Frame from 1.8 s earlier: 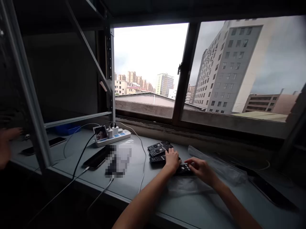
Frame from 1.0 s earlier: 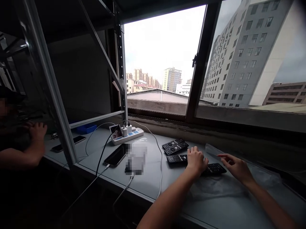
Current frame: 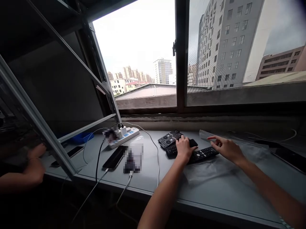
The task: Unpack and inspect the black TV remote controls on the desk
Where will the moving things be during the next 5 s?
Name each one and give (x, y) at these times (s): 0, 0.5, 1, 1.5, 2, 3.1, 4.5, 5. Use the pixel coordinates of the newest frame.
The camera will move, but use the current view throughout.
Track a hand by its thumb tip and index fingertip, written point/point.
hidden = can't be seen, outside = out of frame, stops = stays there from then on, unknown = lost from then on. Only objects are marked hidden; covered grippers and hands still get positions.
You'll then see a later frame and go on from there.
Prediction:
black remote with white buttons: (203, 155) (203, 155) (203, 155) (203, 155) (203, 155) (203, 155) (200, 147) (185, 146)
long black remote: (181, 148) (189, 150) (184, 150) (183, 149) (186, 148) (193, 139) (197, 141) (197, 141)
left hand: (198, 147)/(189, 142) (217, 154)/(205, 147) (216, 155)/(207, 149) (216, 155)/(206, 150) (215, 157)/(205, 148) (195, 145)/(191, 138) (209, 154)/(201, 142) (228, 171)/(219, 157)
right hand: (211, 143)/(209, 140) (212, 144)/(214, 143) (217, 152)/(216, 148) (215, 153)/(215, 149) (210, 146)/(211, 146) (215, 138)/(213, 136) (220, 138)/(217, 137) (214, 143)/(210, 141)

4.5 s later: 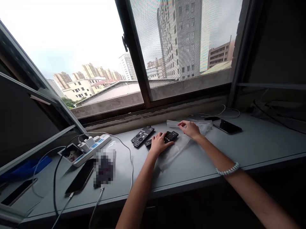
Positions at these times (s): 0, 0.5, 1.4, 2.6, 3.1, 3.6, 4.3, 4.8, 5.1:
black remote with white buttons: (165, 139) (153, 142) (153, 142) (163, 142) (162, 142) (166, 140) (162, 142) stops
clear plastic sleeve: (174, 153) (174, 153) (147, 132) (156, 141) (153, 141) (155, 140) (150, 140) stops
left hand: (174, 143)/(168, 134) (187, 153)/(181, 143) (150, 131)/(154, 130) (168, 141)/(169, 137) (162, 139)/(164, 137) (164, 140)/(168, 138) (157, 136)/(160, 135) (161, 138)/(162, 135) (160, 137)/(162, 136)
right hand: (181, 127)/(178, 126) (177, 132)/(174, 131) (177, 135)/(175, 133) (175, 138)/(173, 136) (175, 139)/(173, 138) (175, 140)/(174, 138) (172, 141)/(170, 134) (172, 140)/(170, 135) (171, 140)/(170, 136)

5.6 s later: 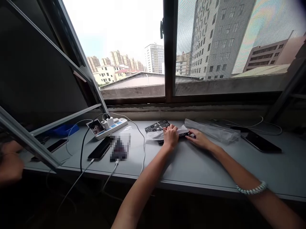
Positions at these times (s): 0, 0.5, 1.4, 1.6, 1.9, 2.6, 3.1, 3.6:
black remote with white buttons: (178, 137) (178, 136) (180, 135) (180, 136) (178, 137) (185, 125) (189, 119) (179, 129)
clear plastic sleeve: (166, 134) (167, 134) (167, 134) (166, 134) (164, 133) (156, 133) (158, 134) (163, 136)
left hand: (177, 132)/(178, 131) (178, 135)/(178, 132) (177, 132)/(178, 130) (178, 133)/(179, 131) (175, 129)/(176, 129) (165, 125)/(169, 122) (170, 129)/(170, 125) (183, 138)/(184, 131)
right hand: (186, 137)/(185, 133) (186, 137)/(184, 133) (186, 135)/(185, 132) (185, 136)/(185, 133) (183, 139)/(182, 132) (190, 126)/(190, 123) (198, 121)/(198, 120) (187, 127)/(187, 127)

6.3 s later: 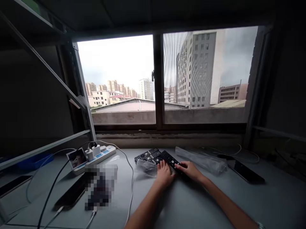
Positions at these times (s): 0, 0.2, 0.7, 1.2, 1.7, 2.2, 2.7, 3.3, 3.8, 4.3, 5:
black remote with white buttons: (173, 163) (172, 161) (179, 158) (179, 158) (179, 156) (180, 157) (179, 158) (176, 159) (177, 161) (177, 165) (177, 165)
clear plastic sleeve: (153, 169) (153, 167) (153, 166) (154, 165) (157, 164) (158, 164) (157, 164) (154, 169) stops
left hand: (174, 171)/(169, 160) (173, 172)/(169, 161) (168, 163)/(171, 164) (169, 166)/(171, 165) (176, 166)/(175, 161) (177, 167)/(181, 166) (174, 169)/(179, 168) (177, 172)/(176, 164) (178, 167)/(179, 164) (181, 169)/(185, 163) (180, 167)/(183, 165)
right hand: (175, 163)/(179, 170) (175, 164)/(178, 169) (179, 157)/(180, 163) (179, 156)/(183, 163) (180, 156)/(181, 163) (180, 156)/(181, 163) (179, 157)/(181, 164) (178, 159)/(181, 166) (178, 162)/(179, 167) (177, 164)/(176, 166) (178, 164)/(178, 168)

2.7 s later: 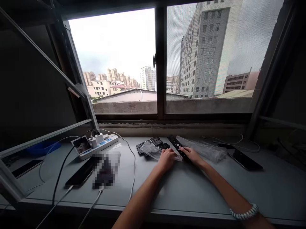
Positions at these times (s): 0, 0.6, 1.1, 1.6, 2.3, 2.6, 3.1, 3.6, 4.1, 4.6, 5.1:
black remote with white buttons: (179, 148) (176, 149) (176, 151) (177, 154) (177, 154) (177, 154) (178, 155) (178, 156) (183, 145) (185, 140) (185, 140)
clear plastic sleeve: (158, 153) (155, 158) (155, 157) (155, 159) (155, 158) (155, 158) (156, 159) (156, 159) (155, 158) (152, 163) (153, 160)
left hand: (174, 158)/(179, 157) (177, 161)/(176, 154) (177, 156)/(179, 153) (181, 158)/(185, 153) (180, 156)/(183, 154) (179, 156)/(182, 155) (180, 155)/(181, 155) (182, 156)/(183, 155) (186, 164)/(180, 152) (181, 158)/(176, 154) (184, 169)/(176, 161)
right hand: (179, 147)/(181, 153) (178, 149)/(180, 155) (177, 151)/(178, 156) (177, 153)/(176, 155) (177, 153)/(177, 157) (177, 154)/(178, 157) (178, 154)/(178, 158) (179, 155)/(179, 157) (183, 144)/(185, 148) (184, 145)/(188, 143) (185, 144)/(188, 142)

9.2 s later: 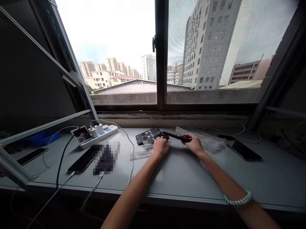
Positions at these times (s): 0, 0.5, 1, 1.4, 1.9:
black remote with white buttons: (177, 137) (176, 136) (181, 133) (185, 133) (184, 128)
right hand: (183, 141)/(182, 137) (180, 143)/(179, 138) (181, 136)/(181, 136) (183, 134)/(182, 134) (184, 135)/(184, 126)

